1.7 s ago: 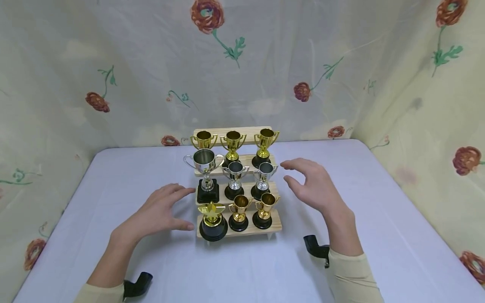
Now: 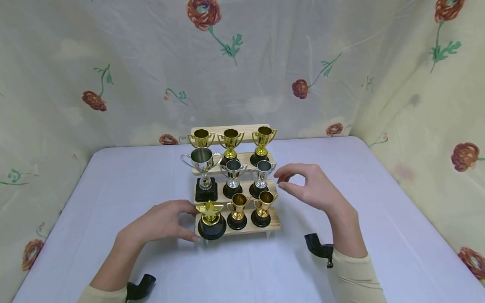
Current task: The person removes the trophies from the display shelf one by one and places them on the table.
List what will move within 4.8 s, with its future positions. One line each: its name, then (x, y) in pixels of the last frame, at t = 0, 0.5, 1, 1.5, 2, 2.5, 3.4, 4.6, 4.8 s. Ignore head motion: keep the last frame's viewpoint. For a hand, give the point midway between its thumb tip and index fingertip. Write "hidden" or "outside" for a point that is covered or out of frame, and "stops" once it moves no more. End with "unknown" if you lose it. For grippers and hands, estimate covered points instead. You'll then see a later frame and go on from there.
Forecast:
small bronze cup trophy: (263, 209) (263, 209) (263, 209) (264, 209) (267, 208) (277, 204) (286, 191) (290, 170) (289, 170)
right hand: (284, 179) (283, 182) (280, 191) (281, 194) (284, 191) (291, 187) (300, 174) (306, 161) (305, 161)

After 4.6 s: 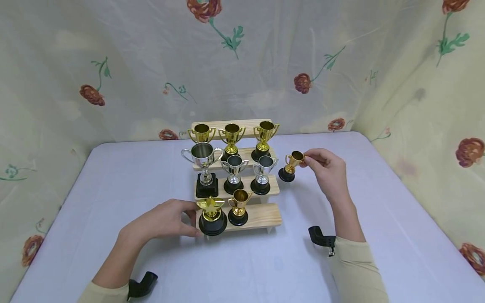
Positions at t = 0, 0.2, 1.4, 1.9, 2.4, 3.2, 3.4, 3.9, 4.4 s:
right hand: (308, 157) (307, 157) (307, 153) (306, 154) (304, 154) (317, 144) (316, 144) (309, 152) (297, 165)

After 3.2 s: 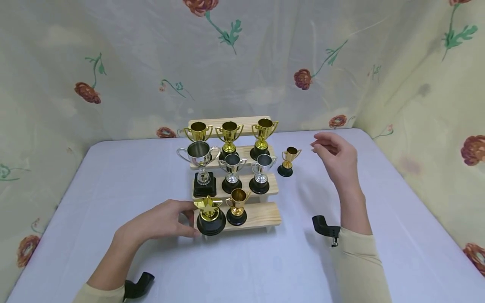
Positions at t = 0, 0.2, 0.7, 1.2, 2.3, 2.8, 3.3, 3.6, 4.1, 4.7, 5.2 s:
small bronze cup trophy: (237, 207) (237, 207) (237, 207) (237, 207) (237, 207) (237, 207) (241, 209) (245, 208) (264, 205) (285, 194) (291, 185)
right hand: (318, 142) (317, 142) (309, 150) (296, 164) (260, 191) (257, 195) (258, 196) (263, 194) (279, 189) (299, 179) (306, 172)

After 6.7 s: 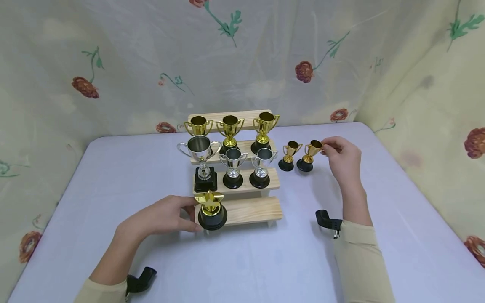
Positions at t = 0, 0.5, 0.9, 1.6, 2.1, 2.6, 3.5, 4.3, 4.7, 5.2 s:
right hand: (326, 144) (326, 146) (327, 146) (328, 146) (332, 142) (320, 138) (304, 149) (288, 171) (281, 178) (267, 185)

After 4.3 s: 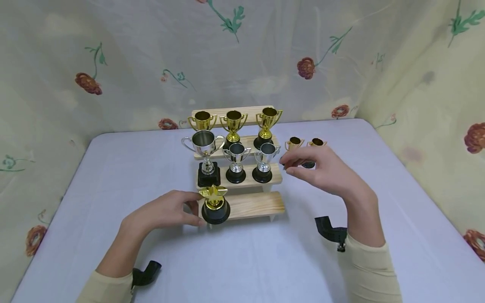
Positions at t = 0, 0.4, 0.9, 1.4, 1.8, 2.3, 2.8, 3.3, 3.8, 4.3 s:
gold star trophy: (215, 205) (215, 205) (215, 205) (215, 205) (215, 205) (215, 205) (214, 205) (224, 206) (238, 202) (255, 203)
right hand: (291, 166) (283, 173) (270, 180) (253, 184) (240, 188) (231, 188) (229, 192) (235, 190) (249, 185) (263, 185)

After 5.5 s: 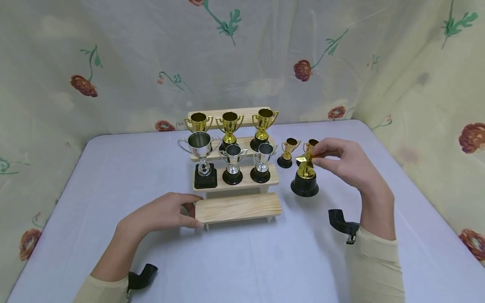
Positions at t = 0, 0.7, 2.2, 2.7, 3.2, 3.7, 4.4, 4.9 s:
gold star trophy: (305, 176) (319, 163) (331, 154) stops
right hand: (316, 158) (333, 150) (343, 143) (345, 143) (345, 142) (352, 138) (336, 133) (318, 137)

